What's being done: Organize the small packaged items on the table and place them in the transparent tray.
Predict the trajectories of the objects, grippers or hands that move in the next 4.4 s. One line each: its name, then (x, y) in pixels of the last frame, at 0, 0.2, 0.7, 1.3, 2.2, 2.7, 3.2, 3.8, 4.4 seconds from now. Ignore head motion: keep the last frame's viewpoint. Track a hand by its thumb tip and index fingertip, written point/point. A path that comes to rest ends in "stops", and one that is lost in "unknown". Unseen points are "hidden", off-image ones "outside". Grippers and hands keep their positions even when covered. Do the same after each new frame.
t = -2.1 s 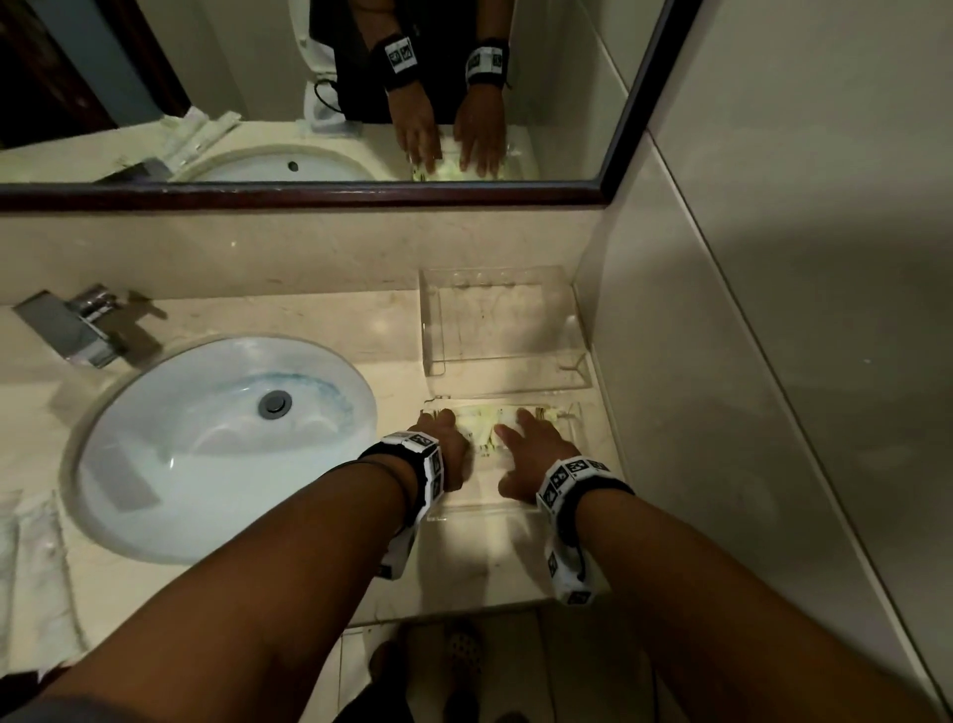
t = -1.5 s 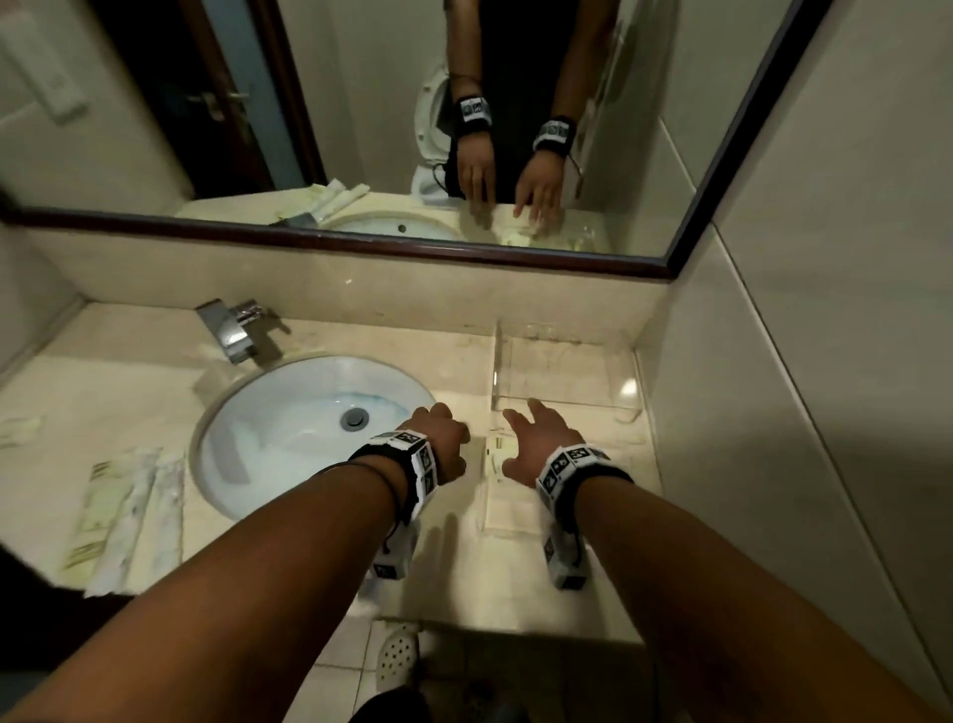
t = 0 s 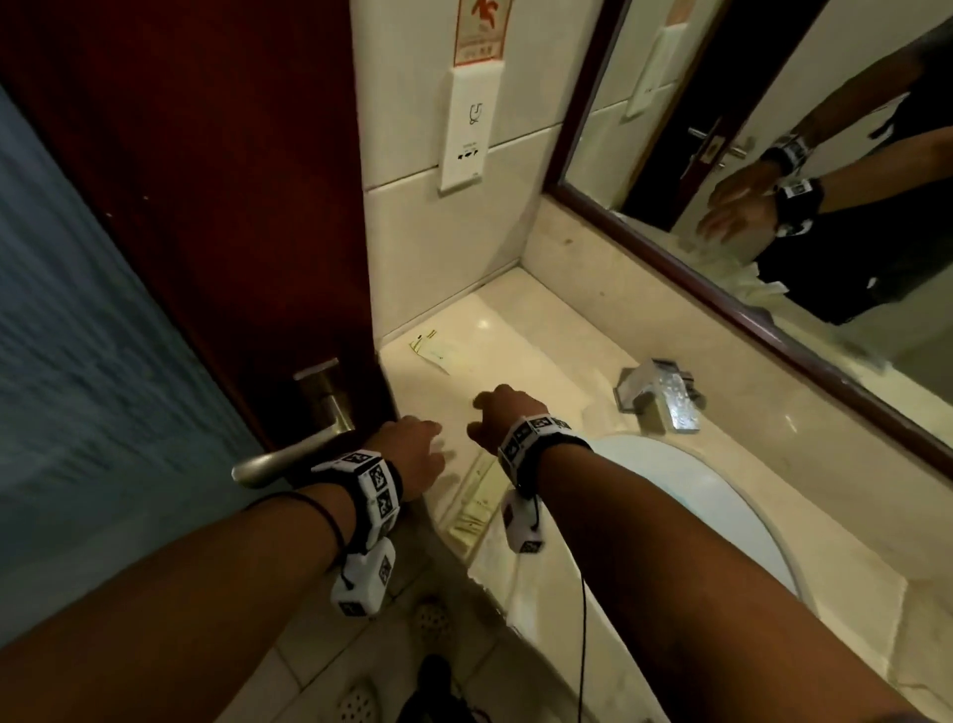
small pale yellow sachet: (439, 353) (439, 353) (432, 350) (435, 380) (466, 480) (509, 535) (610, 612) outside outside
left hand: (443, 450)/(437, 421) (459, 431)/(446, 390) (450, 423)/(435, 396) (454, 426)/(437, 396) (463, 468)/(450, 483) (507, 540)/(491, 534) (612, 608)/(602, 600) outside outside
right hand: (471, 422)/(479, 400) (460, 406)/(459, 367) (432, 385)/(429, 353) (445, 401)/(450, 397) (469, 464)/(467, 469) (501, 542)/(510, 544) (641, 612)/(636, 646) outside outside

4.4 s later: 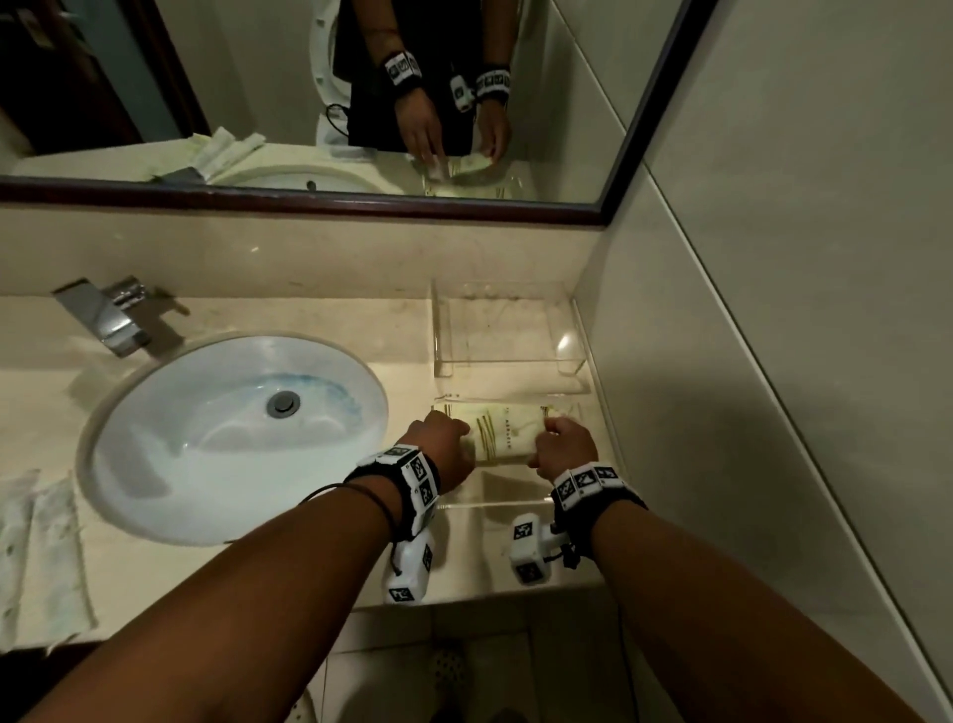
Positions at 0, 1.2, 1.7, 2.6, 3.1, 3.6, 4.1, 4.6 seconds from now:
small pale yellow sachet: (503, 431) (467, 412) (463, 411) (464, 409) (468, 408) (465, 415) stops
clear packet with dark razor: hidden hidden hidden hidden hidden (310, 574) (310, 574) (290, 574)
left hand: (471, 450)/(468, 426) (467, 459)/(463, 430) (467, 465)/(470, 421) (462, 465)/(477, 417) (464, 459)/(471, 407) (306, 453)/(300, 420) (116, 549)/(114, 515) (173, 543)/(175, 509)
right hand: (544, 438)/(528, 428) (474, 441)/(473, 416) (470, 450)/(469, 427) (469, 455)/(470, 418) (461, 445)/(475, 419) (395, 457)/(401, 413) (253, 576)/(261, 521) (279, 604)/(271, 554)

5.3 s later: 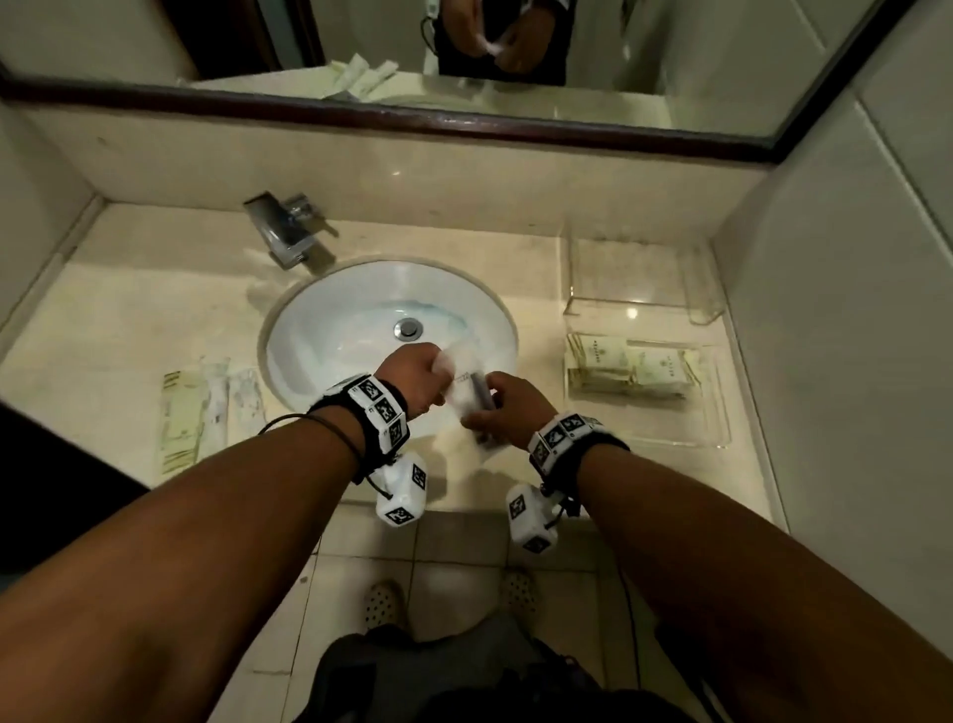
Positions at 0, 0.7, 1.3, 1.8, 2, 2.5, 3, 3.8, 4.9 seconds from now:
clear packet with dark razor: (471, 388) (604, 383) (674, 385) (683, 387) (695, 406) (694, 398) (686, 392) (693, 370) hidden
left hand: (451, 366)/(448, 383) (609, 380)/(604, 335) (684, 393)/(667, 383) (676, 403)/(668, 382) (681, 401)/(681, 393) (695, 400)/(687, 389) (681, 411)/(676, 392) (670, 412)/(672, 387) (630, 402)/(641, 356)
right hand: (460, 423)/(475, 403) (622, 404)/(625, 397) (679, 394)/(688, 391) (692, 397)/(695, 389) (710, 409)/(714, 395) (717, 392)/(725, 380) (696, 404)/(699, 373) (685, 411)/(693, 379) (678, 404)/(673, 356)

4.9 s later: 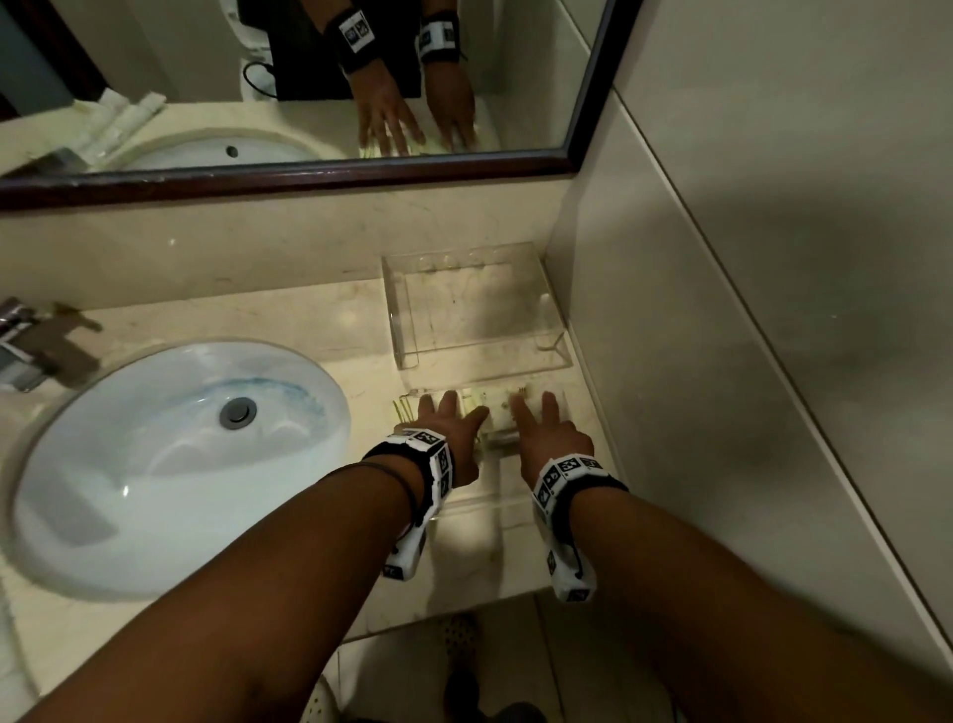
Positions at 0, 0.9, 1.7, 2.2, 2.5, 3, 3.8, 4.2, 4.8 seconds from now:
long white packet: hidden hidden outside outside outside outside (7, 617) (141, 581) (383, 515)
left hand: (474, 468)/(482, 408) (476, 471)/(485, 406) (267, 496)/(248, 455) outside outside outside outside (126, 590)/(74, 628) (365, 531)/(328, 541)
right hand: (531, 451)/(518, 396) (526, 459)/(520, 394) (331, 477)/(310, 409) (99, 609)/(64, 556) outside outside (60, 618)/(59, 595) (204, 563)/(186, 546) (433, 501)/(423, 492)

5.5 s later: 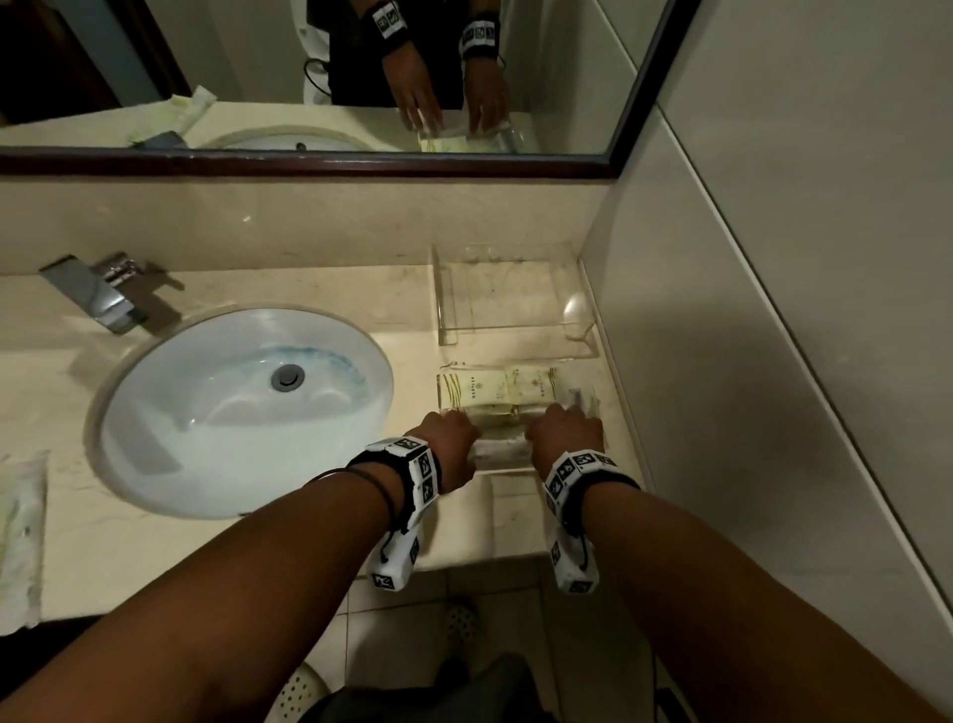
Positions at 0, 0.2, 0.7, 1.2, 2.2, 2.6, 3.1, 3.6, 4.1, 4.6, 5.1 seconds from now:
long white packet: (24, 540) (24, 540) (24, 540) (24, 540) (24, 540) (24, 540) (34, 553) (43, 521) (190, 456) (385, 424) (477, 425)
left hand: (470, 463)/(475, 433) (481, 480)/(476, 458) (483, 502)/(484, 468) (423, 441)/(420, 442) outside outside outside (22, 530)/(31, 535) (162, 463)/(151, 475) (357, 427)/(363, 418) (444, 426)/(445, 420)
right hand: (544, 437)/(533, 435) (544, 438)/(535, 437) (536, 460)/(537, 442) (505, 445)/(510, 427) (96, 505)/(94, 486) (41, 542)/outside (55, 544)/(33, 534) (74, 498)/(65, 489) (231, 436)/(234, 436) (432, 420)/(424, 414) (521, 428)/(515, 415)

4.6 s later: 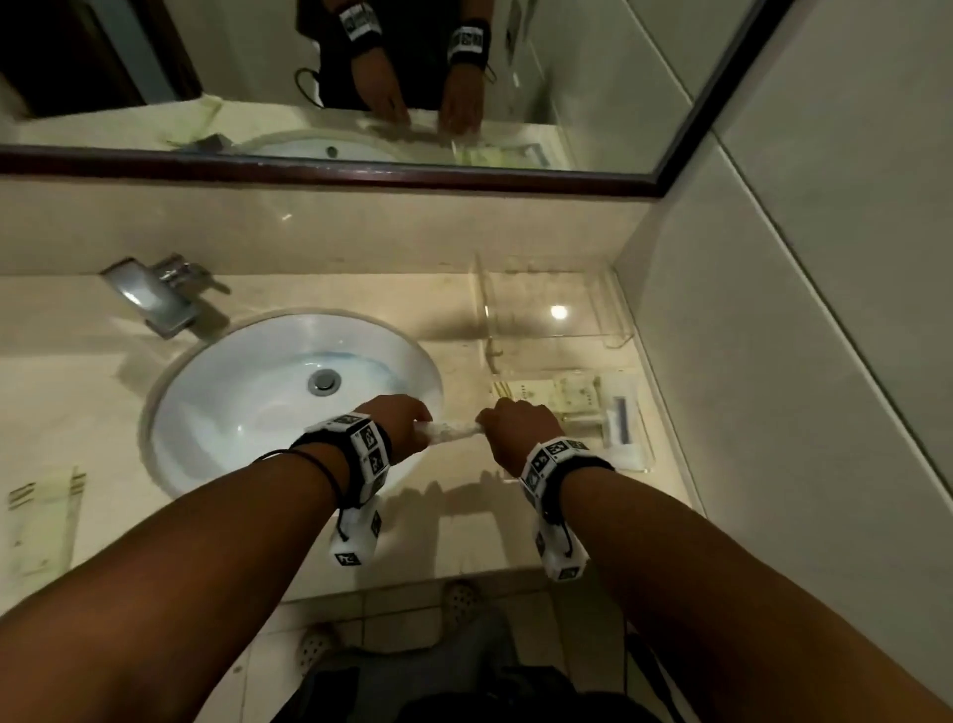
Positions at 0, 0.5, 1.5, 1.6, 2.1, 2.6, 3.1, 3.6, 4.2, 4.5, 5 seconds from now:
long white packet: (451, 431) (535, 432) (562, 437) (561, 437) hidden hidden hidden hidden hidden hidden hidden
long pale yellow packet: (48, 529) (48, 529) (48, 529) (48, 529) (48, 529) (48, 529) (48, 529) (40, 525) (48, 527) (42, 532) (91, 549)
left hand: (429, 434)/(430, 425) (508, 433)/(504, 427) (544, 460)/(538, 439) (541, 454)/(537, 435) (425, 417)/(423, 403) (182, 492)/(181, 478) (39, 560)/(33, 543) (57, 567)/(20, 542) (31, 581)/(22, 549) (49, 560)/(28, 551) (57, 550)/(17, 548)
right hand: (495, 427)/(483, 421) (578, 435)/(568, 423) (588, 446)/(588, 424) (584, 443)/(583, 415) (470, 414)/(460, 381) (253, 460)/(224, 434) (112, 511)/(78, 491) (77, 524)/(21, 506) (88, 514)/(47, 499) (82, 528)/(62, 525) (113, 518)/(107, 509)

